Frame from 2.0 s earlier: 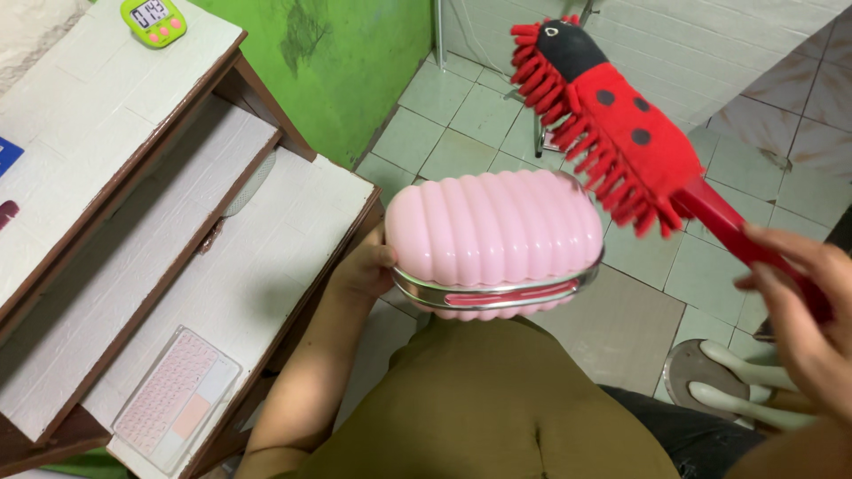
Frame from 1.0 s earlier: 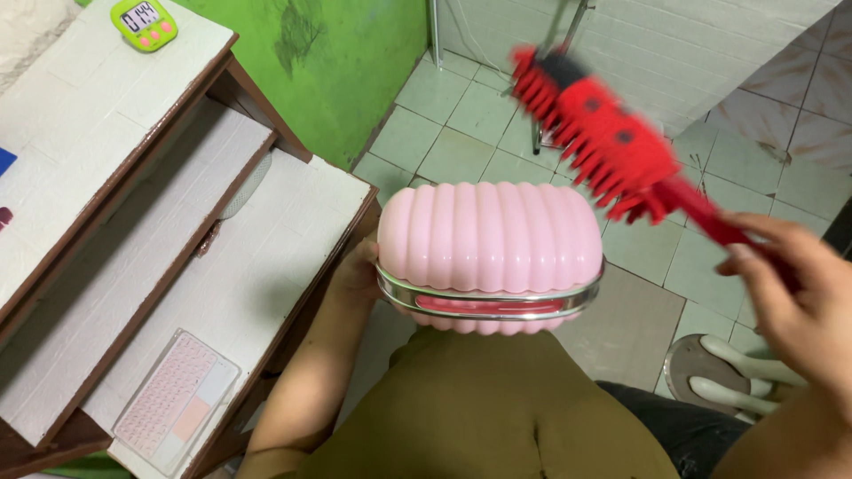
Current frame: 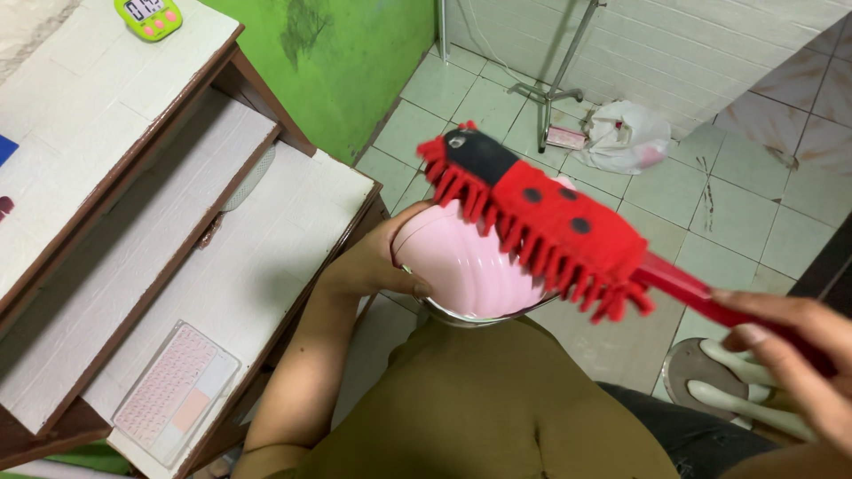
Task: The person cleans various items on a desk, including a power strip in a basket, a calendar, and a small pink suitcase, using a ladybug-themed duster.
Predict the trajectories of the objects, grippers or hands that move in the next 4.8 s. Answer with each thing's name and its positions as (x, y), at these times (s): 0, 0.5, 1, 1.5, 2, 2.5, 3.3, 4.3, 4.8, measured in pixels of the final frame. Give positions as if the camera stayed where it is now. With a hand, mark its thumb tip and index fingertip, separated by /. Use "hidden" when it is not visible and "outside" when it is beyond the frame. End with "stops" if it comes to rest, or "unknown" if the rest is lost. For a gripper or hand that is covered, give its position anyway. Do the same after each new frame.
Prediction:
pink ribbed mini suitcase: (479, 259) (502, 256) (486, 211) (520, 262) (472, 207) (511, 257) (482, 181) (414, 125) (422, 128)
red ladybug duster: (552, 224) (551, 132) (495, 190) (487, 138) (513, 191) (496, 161) (462, 127) (531, 248) (483, 225)
left hand: (429, 297)/(453, 204) (441, 287)/(462, 208) (446, 246)/(444, 182) (483, 302)/(491, 217) (418, 229)/(430, 187) (448, 266)/(467, 216) (392, 187)/(431, 163) (333, 165)/(365, 133) (358, 162)/(395, 141)
right hand: (747, 318)/(723, 285) (661, 249)/(656, 216) (641, 318)/(634, 287) (588, 236)/(575, 203) (667, 310)/(662, 277) (622, 227)/(611, 202) (586, 254)/(585, 226) (599, 314)/(606, 297) (573, 297)/(574, 277)

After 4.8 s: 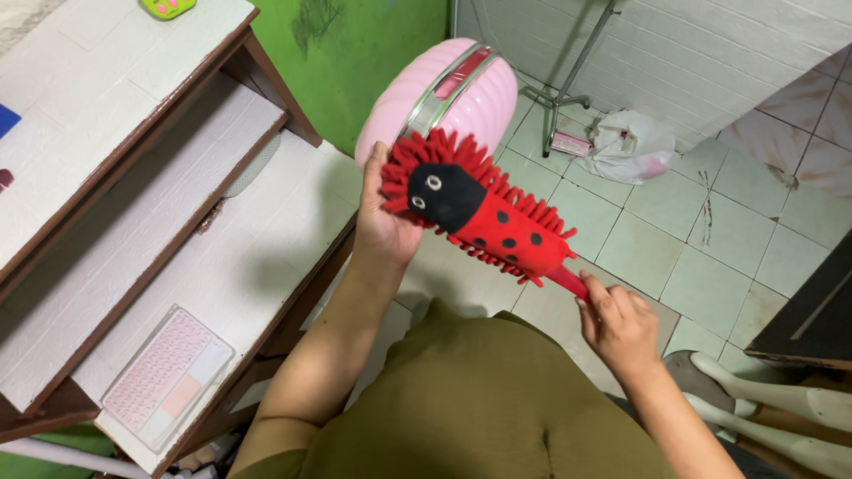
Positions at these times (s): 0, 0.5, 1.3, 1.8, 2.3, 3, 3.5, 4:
pink ribbed mini suitcase: (438, 117) (444, 134) (437, 124) (424, 125) (433, 123) (416, 117) (420, 123) (410, 120)
red ladybug duster: (493, 220) (578, 155) (579, 187) (526, 236) (518, 209) (529, 198) (537, 170) (526, 164)
left hand: (372, 148)/(410, 129) (381, 154)/(413, 133) (342, 170)/(389, 132) (329, 176)/(371, 136) (340, 179)/(383, 138) (326, 181)/(363, 135) (326, 180)/(368, 136) (324, 185)/(364, 144)
right hand: (580, 295)/(583, 275) (632, 277)/(637, 259) (629, 292)/(633, 276) (601, 308)/(602, 294) (606, 294)/(611, 276) (612, 290)/(614, 274) (612, 280)/(618, 261) (607, 275)/(615, 255)

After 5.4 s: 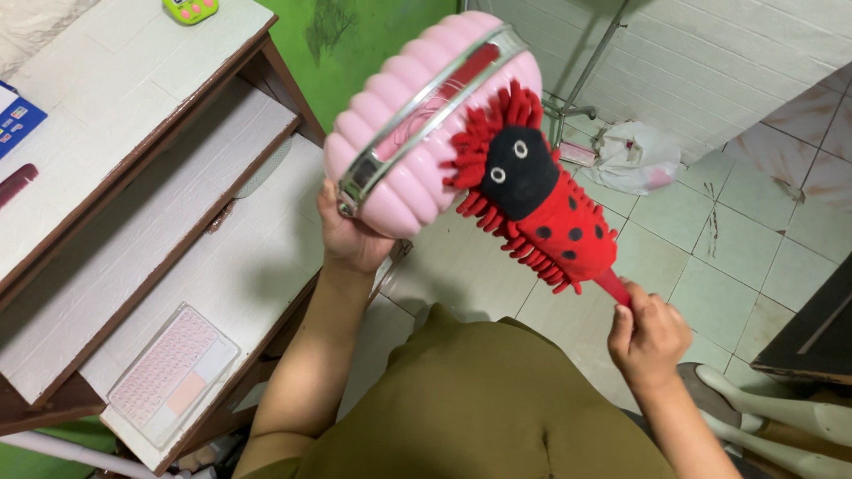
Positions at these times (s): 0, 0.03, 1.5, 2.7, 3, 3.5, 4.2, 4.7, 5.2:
pink ribbed mini suitcase: (433, 122) (428, 120) (433, 118) (430, 149) (454, 179) (415, 127) (430, 148) (457, 182) (431, 138)
red ladybug duster: (543, 202) (541, 208) (563, 194) (589, 160) (587, 130) (557, 220) (600, 162) (608, 130) (554, 226)
left hand: (320, 180)/(374, 130) (317, 176)/(370, 126) (313, 179)/(365, 138) (338, 203)/(386, 171) (355, 207)/(409, 179) (299, 192)/(349, 152) (322, 204)/(377, 165) (355, 212)/(414, 174) (350, 176)/(421, 130)
right hand: (621, 297)/(624, 281) (618, 298)/(620, 284) (619, 294)/(624, 281) (682, 281)/(685, 272) (639, 268)/(649, 255) (617, 305)/(622, 294) (664, 282)/(668, 268) (654, 269)/(666, 254) (614, 302)/(622, 292)

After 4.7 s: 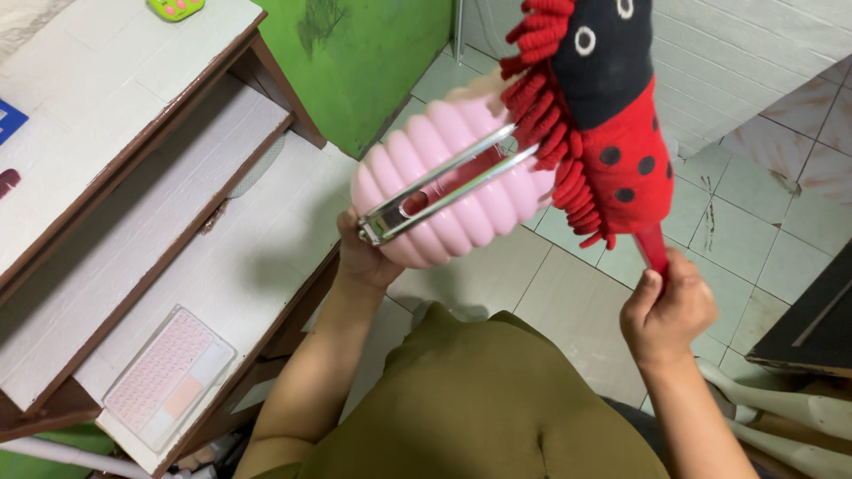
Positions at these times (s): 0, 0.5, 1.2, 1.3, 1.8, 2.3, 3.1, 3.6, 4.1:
pink ribbed mini suitcase: (453, 180) (426, 136) (446, 159) (449, 163) (463, 179) (438, 175) (433, 175) (446, 162) (427, 139)
red ladybug duster: (606, 126) (551, 223) (594, 149) (586, 158) (607, 117) (583, 135) (568, 139) (608, 125) (545, 198)
left hand: (349, 211)/(410, 172) (343, 175)/(416, 127) unknown
right hand: (652, 267)/(664, 252) (612, 299)/(619, 289) (650, 281)/(665, 269) (641, 284)/(655, 273) (629, 259)/(628, 248) (626, 276)/(624, 263) (619, 274)/(608, 269) (637, 271)/(633, 264) (602, 298)/(607, 286)

